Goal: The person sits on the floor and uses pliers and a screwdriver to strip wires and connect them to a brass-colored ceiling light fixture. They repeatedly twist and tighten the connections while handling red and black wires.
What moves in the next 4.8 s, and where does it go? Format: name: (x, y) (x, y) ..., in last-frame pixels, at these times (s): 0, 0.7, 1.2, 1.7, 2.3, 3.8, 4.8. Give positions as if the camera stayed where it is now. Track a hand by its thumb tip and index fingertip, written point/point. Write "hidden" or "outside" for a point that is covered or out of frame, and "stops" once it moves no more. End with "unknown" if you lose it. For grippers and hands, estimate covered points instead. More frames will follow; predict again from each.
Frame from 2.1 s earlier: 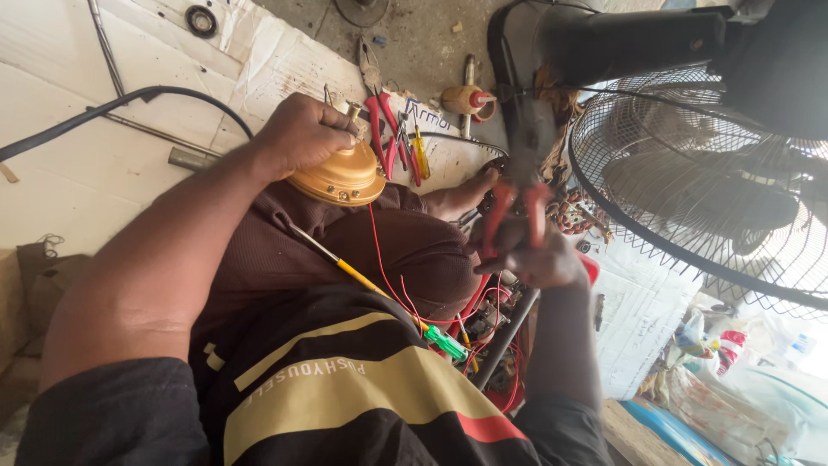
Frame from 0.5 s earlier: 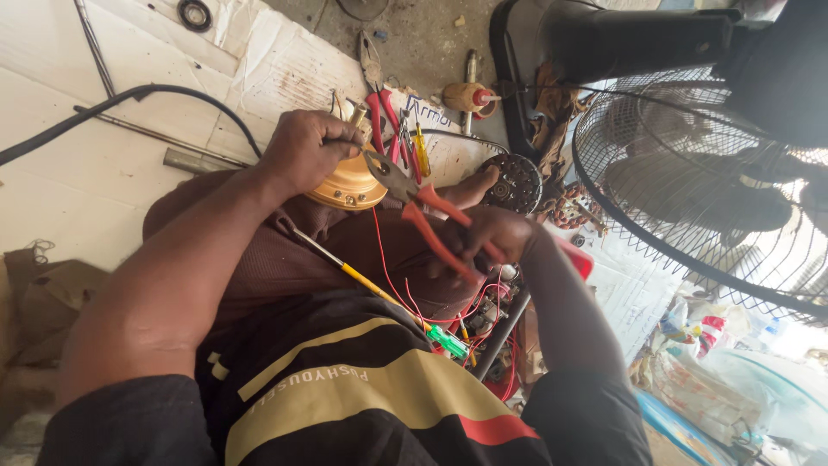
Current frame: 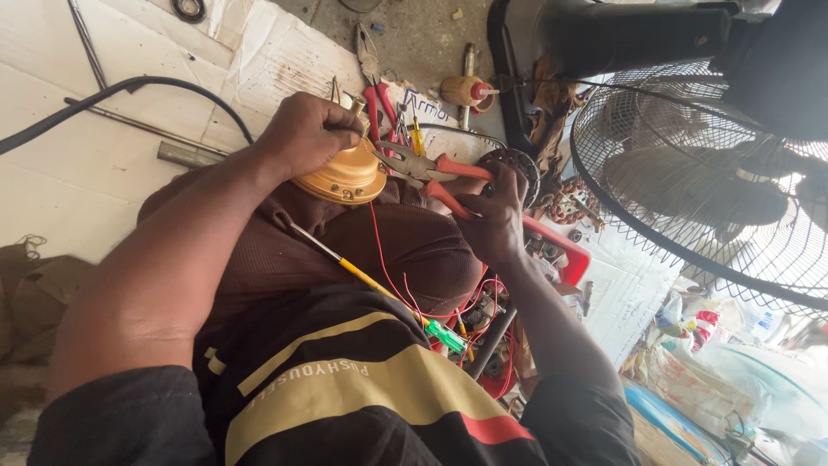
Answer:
orange-handled pliers: (433, 173) (422, 184) (435, 197) (427, 173) (414, 193) (415, 199) (426, 176)
right hand: (450, 207)/(450, 191) (461, 230)/(448, 219) (476, 250)/(465, 232) (454, 221)/(447, 197) (458, 237)/(456, 232) (473, 259)/(465, 247) (457, 220)/(452, 207)

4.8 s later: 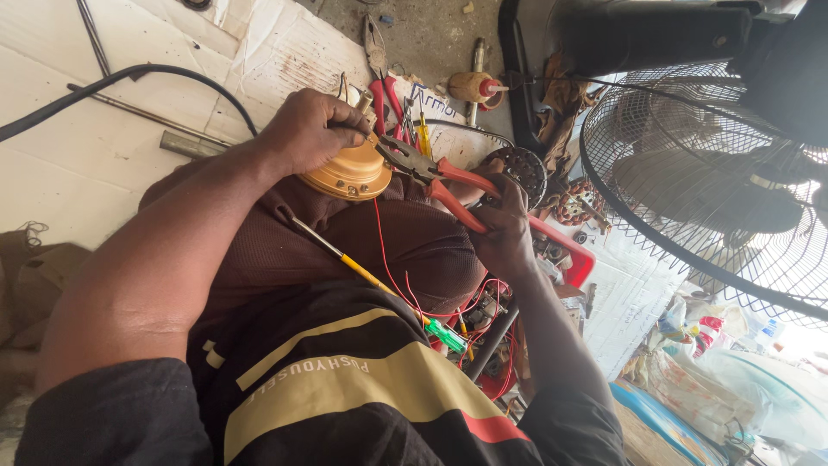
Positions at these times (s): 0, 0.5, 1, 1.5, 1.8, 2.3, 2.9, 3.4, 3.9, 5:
brass-colored round fixture: (345, 166) (349, 166) (345, 161) (342, 159) (333, 157) (305, 147) (260, 74) (300, 91) stops
orange-handled pliers: (435, 177) (428, 186) (472, 178) (470, 170) (478, 171) stops
red test wires: (388, 269) (388, 269) (388, 269) (388, 269) (388, 269) (388, 269) (388, 269) (388, 269) (408, 305) (453, 317)
left hand: (362, 142)/(365, 131) (360, 140)/(364, 131) (355, 135)/(359, 123) (336, 108)/(335, 97) (305, 110)/(298, 100) (302, 98)/(314, 111) (227, 71)/(243, 44) (264, 141)/(270, 142) (404, 214)/(405, 188) (426, 216)/(442, 205)
right hand: (464, 222)/(460, 208) (469, 226)/(460, 220) (493, 239)/(487, 225) (477, 218)/(473, 212) (472, 211)/(470, 207) (502, 286)/(502, 273) (535, 329)/(535, 322) (451, 306)/(453, 293) (469, 286)/(465, 277) (464, 272)/(461, 270)

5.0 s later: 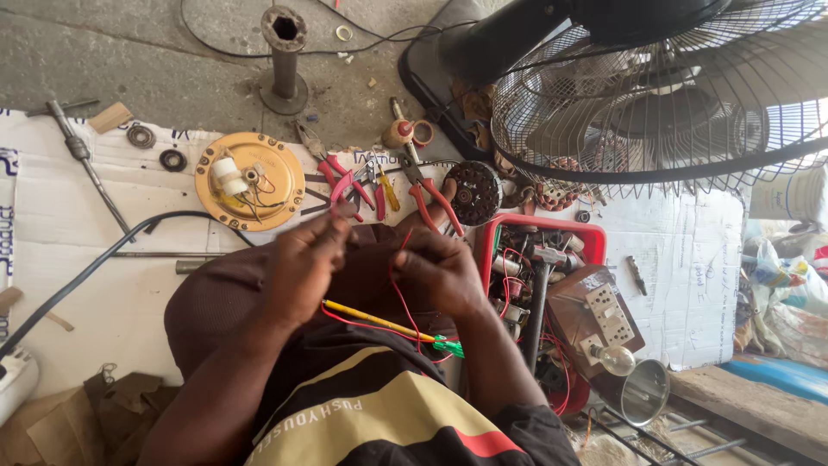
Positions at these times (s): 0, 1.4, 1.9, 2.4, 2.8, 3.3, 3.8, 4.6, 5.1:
red test wires: (399, 298) (391, 336) (405, 324) (431, 310) (426, 311) (434, 315) (310, 272) (387, 287) (397, 294)
small orange plug: hidden hidden (587, 366) (626, 281) (613, 276) (621, 290) stops
left hand: (340, 225)/(356, 213) (213, 266)/(225, 260) (185, 301)/(195, 293) (178, 299)/(189, 291) (194, 289)/(203, 284) (259, 276)/(266, 272) (304, 263)/(304, 257) (312, 265)/(311, 270) (320, 246)/(317, 253)
right hand: (393, 257)/(392, 256) (567, 365)/(576, 354) (577, 362)/(581, 363) (622, 284)/(629, 280) (618, 284)/(622, 274) (596, 274)/(598, 269) (322, 296)/(315, 286) (389, 170)/(386, 161) (355, 180)/(354, 172)

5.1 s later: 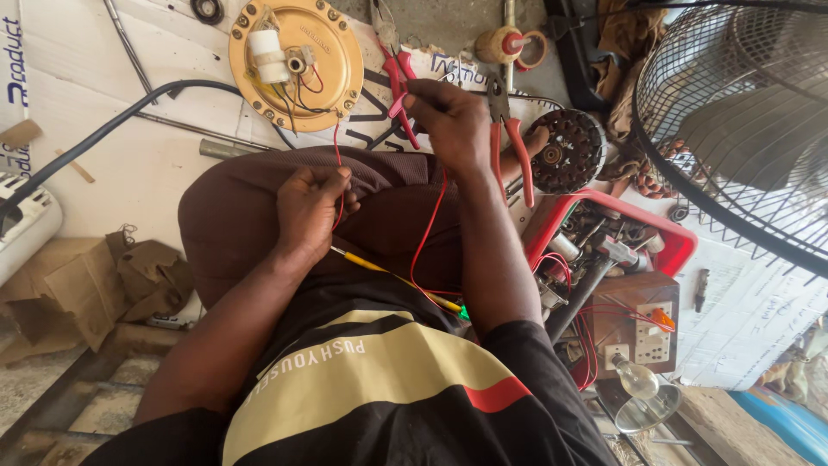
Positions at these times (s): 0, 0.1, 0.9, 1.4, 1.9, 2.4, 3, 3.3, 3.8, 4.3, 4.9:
red test wires: (417, 256) (405, 249) (395, 248) (398, 250) (399, 251) (406, 249) (468, 293) (449, 285) (451, 286) (316, 267) (331, 229)
small orange plug: (662, 320) (662, 320) (662, 320) (662, 320) (662, 320) (662, 320) (662, 320) (665, 311) (691, 393) (661, 390) (618, 385)
left hand: (344, 170)/(339, 177) (346, 170)/(340, 178) (335, 168)/(331, 174) (336, 167)/(331, 174) (339, 169)/(334, 175) (347, 174)/(343, 179) (343, 202)/(339, 211) (343, 205)/(343, 214) (337, 204)/(335, 204) (183, 217)/(160, 218) (250, 70)/(238, 67)
right hand: (409, 100)/(412, 87) (399, 93)/(400, 80) (379, 90)/(379, 79) (377, 87)/(374, 78) (380, 88)/(374, 80) (402, 91)/(397, 85) (685, 311)/(688, 306) (672, 330)/(671, 325) (720, 390)/(722, 394) (492, 157)/(494, 144) (441, 112)/(447, 106)

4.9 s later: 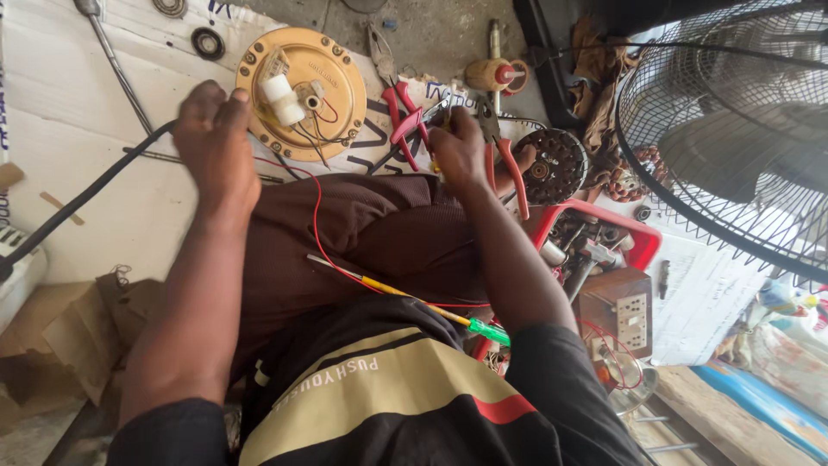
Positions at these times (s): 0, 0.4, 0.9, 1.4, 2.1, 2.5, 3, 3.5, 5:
brass-colored round fixture: (301, 95) (305, 99) (347, 162) (358, 169) (329, 174) (342, 164) stops
small yellow screwdriver: (441, 140) (386, 138) (424, 195) (412, 141) (373, 163) (433, 156) (405, 148) (400, 147) (395, 141)
left hand: (240, 98)/(227, 95) (261, 92)/(250, 82) (309, 128)/(300, 147) (354, 114)/(349, 99) (323, 91)/(330, 96) (335, 104)/(336, 106) (344, 124)/(340, 100) (348, 125)/(340, 101) (349, 123)/(339, 109)
right hand: (425, 128)/(430, 121) (365, 107)/(365, 102) (397, 170)/(392, 181) (388, 152)/(385, 123) (368, 175)/(339, 158) (422, 156)/(423, 132) (412, 159)/(413, 146) (411, 159)/(410, 146) (403, 141)/(409, 139)

